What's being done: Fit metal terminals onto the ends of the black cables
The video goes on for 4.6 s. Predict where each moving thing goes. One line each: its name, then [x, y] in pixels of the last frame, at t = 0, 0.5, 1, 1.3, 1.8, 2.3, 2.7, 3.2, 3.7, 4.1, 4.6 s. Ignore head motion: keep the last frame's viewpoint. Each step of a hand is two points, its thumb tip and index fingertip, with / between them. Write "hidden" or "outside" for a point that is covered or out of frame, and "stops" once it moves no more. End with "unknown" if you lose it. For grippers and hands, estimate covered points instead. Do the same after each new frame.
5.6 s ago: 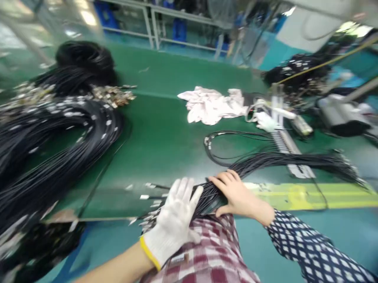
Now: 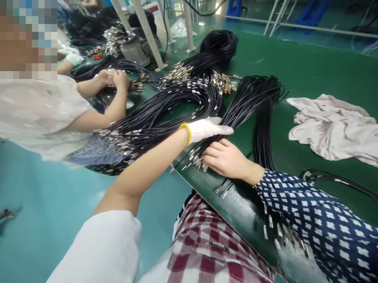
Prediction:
black cable bundle with silver terminals: [257, 94] [236, 95] stops
left hand: [224, 129]/[218, 123] [203, 174]/[195, 172] [196, 171]/[199, 179] [195, 171]/[200, 176] [193, 170]/[198, 177] [193, 168]/[197, 176] [192, 164]/[196, 172] [191, 161]/[191, 170] [191, 162]/[193, 173] [191, 160]/[193, 173] [185, 171]/[189, 179]
right hand: [205, 161]/[207, 160] [203, 158]/[202, 162] [199, 161]/[197, 164] [197, 164]/[197, 168] [197, 166]/[200, 170] [196, 166]/[201, 170] [196, 162]/[200, 168] [193, 161]/[200, 167] [192, 162]/[201, 167] [192, 162]/[202, 167] [211, 166]/[202, 162]

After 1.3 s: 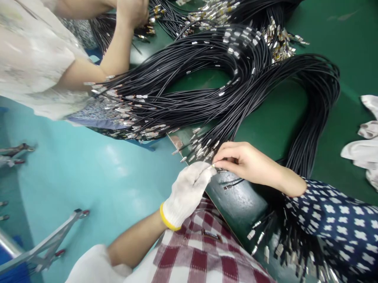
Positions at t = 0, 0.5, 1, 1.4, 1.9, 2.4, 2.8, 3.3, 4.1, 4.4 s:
black cable bundle with silver terminals: [292, 68] [292, 68] [292, 68] [292, 68] [292, 68] [292, 68] [292, 68] [292, 68] [307, 75] [310, 82]
left hand: [209, 169]/[214, 177] [207, 167]/[211, 177] [208, 166]/[210, 176] [210, 164]/[213, 175] [209, 158]/[207, 171] [210, 161]/[208, 175] [211, 160]/[208, 175] [197, 167]/[200, 176] [240, 148]/[220, 114] [231, 140]/[229, 128]
right hand: [215, 164]/[213, 167] [214, 166]/[217, 171] [213, 164]/[218, 171] [214, 162]/[218, 169] [212, 160]/[219, 169] [211, 161]/[220, 169] [211, 162]/[221, 170] [233, 170]/[222, 161] [313, 176]/[315, 169] [278, 163]/[311, 152]

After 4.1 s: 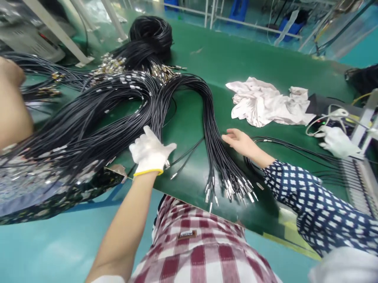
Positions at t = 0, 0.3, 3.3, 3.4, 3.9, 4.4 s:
black cable bundle with silver terminals: [189, 82] [192, 84] hidden [220, 69] [214, 58] [214, 58]
left hand: [174, 142]/[145, 127] [162, 140]/[155, 132] unknown
right hand: [221, 134]/[225, 130] [199, 138]/[216, 122] unknown

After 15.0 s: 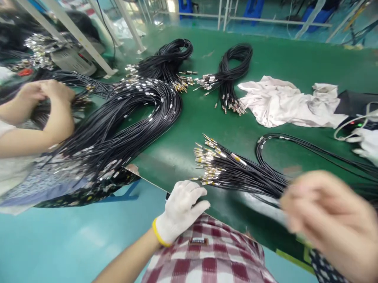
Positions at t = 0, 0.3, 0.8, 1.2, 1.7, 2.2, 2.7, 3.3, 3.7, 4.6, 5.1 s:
single black cable with metal terminal: hidden [289, 225] [281, 224] [278, 221] [277, 221] [278, 225] [275, 229] [277, 231] [284, 232] hidden hidden
left hand: [204, 199]/[205, 196] [199, 203]/[202, 212] [200, 216]/[199, 230] [204, 231]/[202, 244] [207, 241]/[202, 256] [210, 225]/[207, 244] [210, 229]/[206, 248] [211, 227]/[205, 248] [193, 219]/[185, 235] [208, 229]/[207, 244] [209, 234]/[207, 247]
right hand: [270, 192]/[272, 195] [219, 208]/[219, 211] [211, 217]/[213, 232] [212, 230]/[215, 250] [212, 238]/[223, 257] [213, 235]/[216, 256] [212, 233]/[218, 256] [213, 232]/[218, 256] [220, 222]/[223, 223] [217, 230]/[225, 249] [218, 234]/[232, 256]

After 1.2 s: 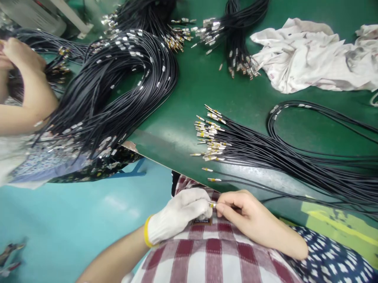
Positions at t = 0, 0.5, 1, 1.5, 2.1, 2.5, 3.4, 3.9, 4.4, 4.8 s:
single black cable with metal terminal: [292, 197] [290, 196] [291, 201] [289, 205] [292, 207] [294, 206] hidden hidden hidden hidden
left hand: [208, 204]/[206, 216] [211, 212]/[206, 225] [214, 200]/[211, 216] [215, 203]/[211, 219] [216, 202]/[209, 219] [197, 192]/[189, 207] [212, 202]/[211, 215] [214, 206]/[211, 217] [222, 201]/[216, 220] [223, 203]/[216, 220]
right hand: [216, 204]/[220, 221] [216, 211]/[227, 227] [217, 208]/[220, 225] [217, 207]/[222, 226] [217, 206]/[222, 225] [224, 196]/[227, 196] [222, 203]/[229, 220] [222, 207]/[236, 226] [223, 208]/[229, 225] [223, 208]/[232, 223]

